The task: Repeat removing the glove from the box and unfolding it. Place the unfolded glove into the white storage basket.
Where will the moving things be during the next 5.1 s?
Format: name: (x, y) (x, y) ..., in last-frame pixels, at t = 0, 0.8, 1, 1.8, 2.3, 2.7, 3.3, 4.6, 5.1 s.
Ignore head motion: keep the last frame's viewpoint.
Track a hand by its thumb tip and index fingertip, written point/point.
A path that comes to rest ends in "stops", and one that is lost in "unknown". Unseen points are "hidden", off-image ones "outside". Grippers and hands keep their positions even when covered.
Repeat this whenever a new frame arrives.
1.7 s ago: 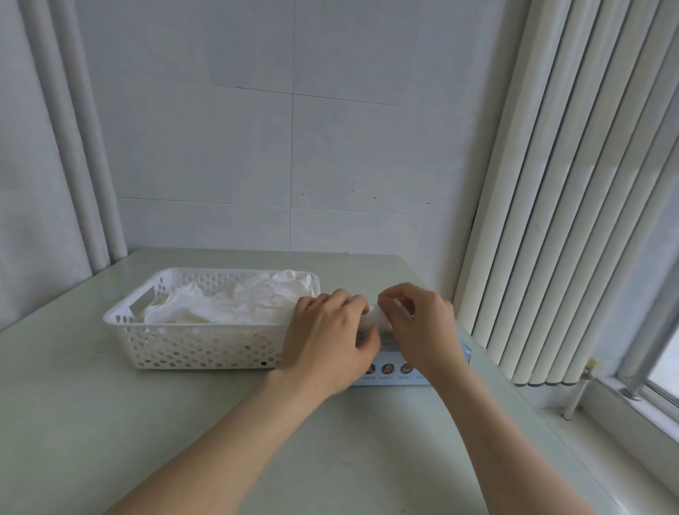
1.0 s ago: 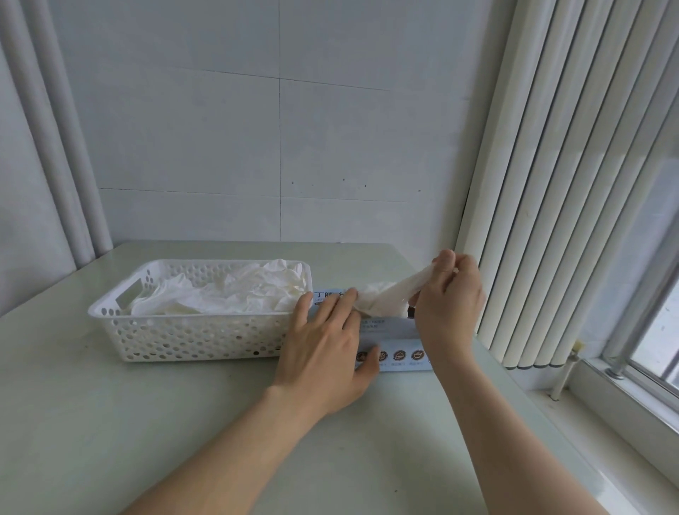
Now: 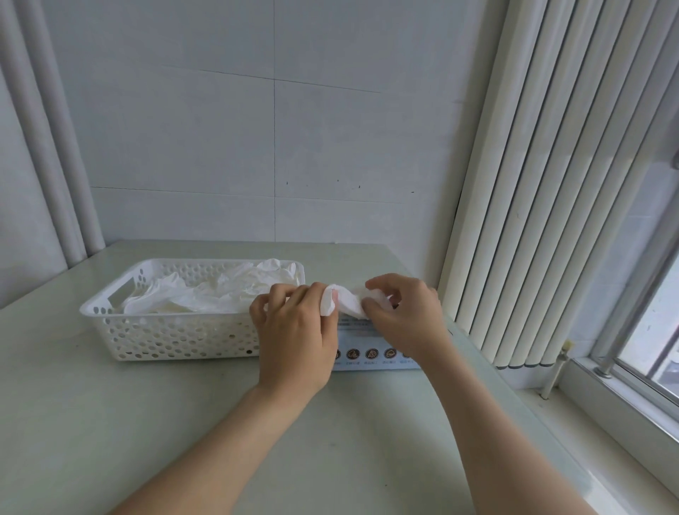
white disposable glove: (351, 301) (327, 287) (312, 264) (351, 302) (349, 361) (330, 336) (307, 312) (187, 275) (189, 282)
left hand: (327, 295)/(327, 311) (276, 256)/(294, 273) (252, 245)/(282, 248) (321, 266)/(331, 244) (336, 276)/(350, 278) (304, 261)/(314, 278) (274, 243)/(274, 261) (164, 248)/(152, 247) (226, 291)/(220, 292)
right hand: (371, 302)/(363, 290) (349, 324)/(344, 276) (334, 313)/(343, 287) (366, 259)/(358, 271) (335, 265)/(342, 314) (348, 264)/(340, 283) (339, 293)/(337, 305) (275, 250)/(279, 236) (257, 293)/(241, 282)

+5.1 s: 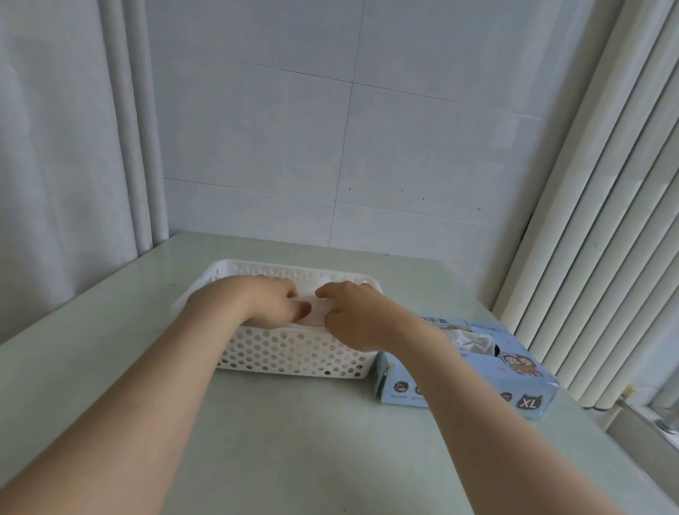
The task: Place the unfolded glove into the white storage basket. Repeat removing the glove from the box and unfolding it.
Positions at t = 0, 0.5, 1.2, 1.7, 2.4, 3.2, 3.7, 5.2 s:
white disposable glove: (314, 306) (373, 318) (373, 318) (373, 318) (373, 318) hidden hidden hidden
white disposable glove: (471, 341) (471, 341) (446, 336) (463, 320) (444, 339) (400, 338) (415, 314) (409, 357)
left hand: (307, 304)/(295, 302) (341, 271)/(322, 278) (445, 366)/(406, 353) (444, 375)/(409, 344) (443, 337)/(428, 292) (393, 307)/(382, 308) (391, 319)/(408, 312) (413, 291)/(418, 311)
right hand: (340, 310)/(319, 294) (419, 302)/(389, 288) (488, 342)/(472, 332) (512, 296)/(498, 290) (456, 299)/(455, 300) (392, 400)/(420, 301) (455, 304)/(457, 337) (430, 307)/(439, 314)

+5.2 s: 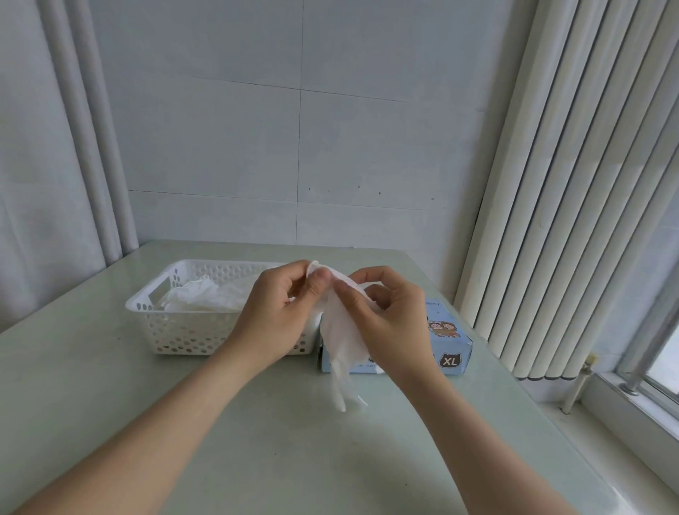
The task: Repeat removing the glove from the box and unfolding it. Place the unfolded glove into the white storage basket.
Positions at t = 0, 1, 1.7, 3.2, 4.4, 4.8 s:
white disposable glove: (342, 329) (277, 285) (245, 291) stops
white disposable glove: hidden hidden hidden hidden (361, 297) (348, 302)
left hand: (326, 268)/(335, 286) (221, 232)/(208, 260) (204, 256)/(196, 240) (336, 333)/(334, 321) (357, 322)/(339, 285) (335, 294)/(339, 290)
right hand: (342, 281)/(351, 287) (306, 253)/(309, 266) (232, 284)/(250, 264) (392, 305)/(401, 316) (379, 270)/(372, 260) (351, 294)/(346, 267)

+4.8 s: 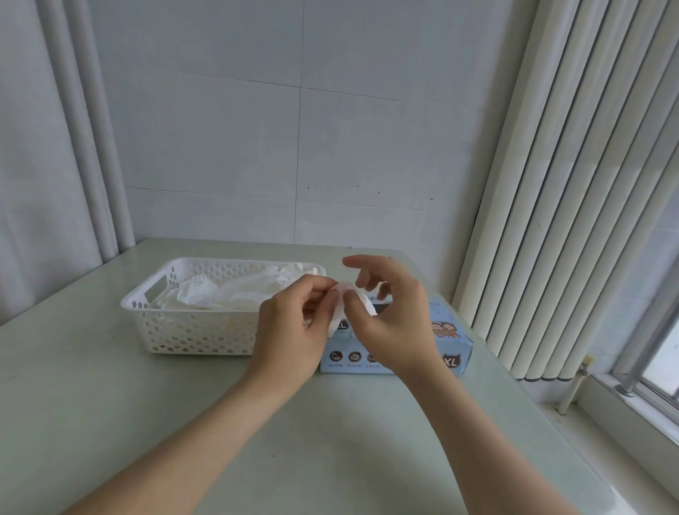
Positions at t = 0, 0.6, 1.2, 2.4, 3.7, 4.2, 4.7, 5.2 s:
white disposable glove: (348, 302) (337, 296) (322, 302) (242, 276) (245, 286) stops
light blue XL glove box: (396, 338) (396, 338) (396, 338) (396, 338) (396, 338) (396, 338) (393, 326) (395, 313)
left hand: (335, 293)/(339, 289) (304, 277)/(315, 271) (299, 260)/(310, 269) (196, 258)/(218, 246) (224, 275)/(228, 282) (337, 323)/(336, 317) (358, 315)/(339, 285) (384, 349)/(352, 272)
right hand: (351, 293)/(346, 265) (391, 290)/(369, 272) (357, 274)/(347, 283) (286, 245)/(290, 249) (296, 284)/(280, 278) (400, 305)/(390, 315) (390, 340)/(382, 318) (413, 344)/(401, 327)

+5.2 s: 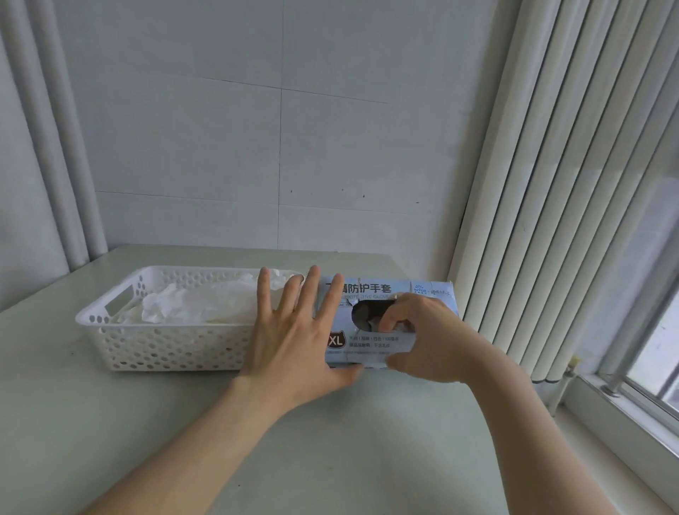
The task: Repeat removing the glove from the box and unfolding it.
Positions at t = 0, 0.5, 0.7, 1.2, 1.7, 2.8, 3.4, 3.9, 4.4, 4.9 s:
white disposable glove: hidden (370, 322) (373, 315) (395, 307) (395, 299) (383, 320) (319, 303) (308, 294) (293, 273) (198, 269)
light blue XL glove box: (376, 324) (376, 322) (374, 319) (379, 338) (379, 350) (389, 359) stops
left hand: (364, 363)/(330, 280) (359, 367)/(330, 281) (358, 366)/(331, 281) (368, 373)/(339, 294) (361, 370)/(333, 319) (387, 310)/(365, 289) (291, 251)/(286, 261) (308, 268)/(291, 254) (297, 238)/(289, 259) (207, 219)/(200, 262)
right hand: (395, 355)/(382, 338) (402, 334)/(397, 344) (399, 303)/(380, 306) (427, 274)/(407, 271) (434, 266)/(420, 260) (371, 276)/(377, 260) (357, 335)/(355, 295) (342, 291)/(331, 289) (354, 243)/(340, 251) (270, 216)/(295, 252)

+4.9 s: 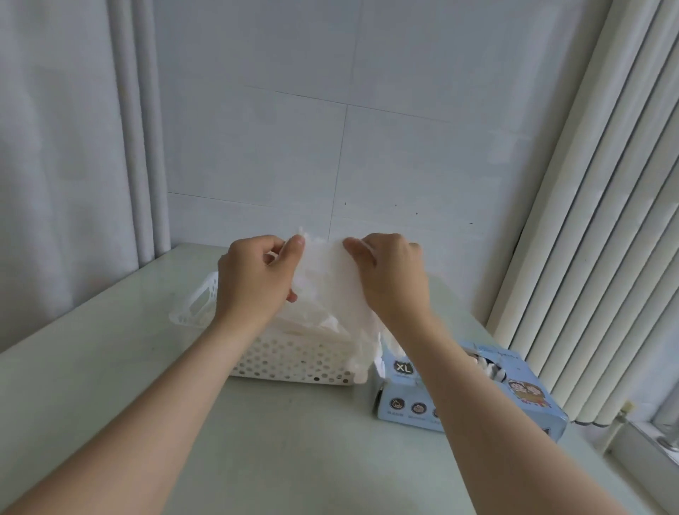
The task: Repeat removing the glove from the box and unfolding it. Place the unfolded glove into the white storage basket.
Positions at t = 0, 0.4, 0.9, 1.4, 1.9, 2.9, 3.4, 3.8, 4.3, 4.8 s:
white disposable glove: (331, 292) (294, 306) (315, 292) (286, 302) (284, 310) (324, 323) (324, 323) (324, 323) hidden hidden
white disposable glove: hidden hidden hidden (455, 370) (455, 370) (462, 367) (428, 320) (425, 326) (406, 315) (363, 285)
left hand: (298, 233)/(287, 274) (252, 241)/(255, 259) (281, 237)/(278, 245) (241, 253)/(238, 256) (261, 286)/(273, 299) (445, 360)/(429, 376) (384, 297)/(392, 300) (377, 287)/(375, 315) (367, 264)/(373, 285) (319, 248)/(328, 265)
right hand: (354, 234)/(377, 271) (307, 249)/(324, 277) (357, 266)/(365, 264) (323, 270)/(334, 249) (321, 298)/(310, 303) (470, 344)/(443, 329) (441, 333)/(427, 319) (443, 318)/(430, 304) (435, 279)/(427, 286) (401, 263)/(411, 280)

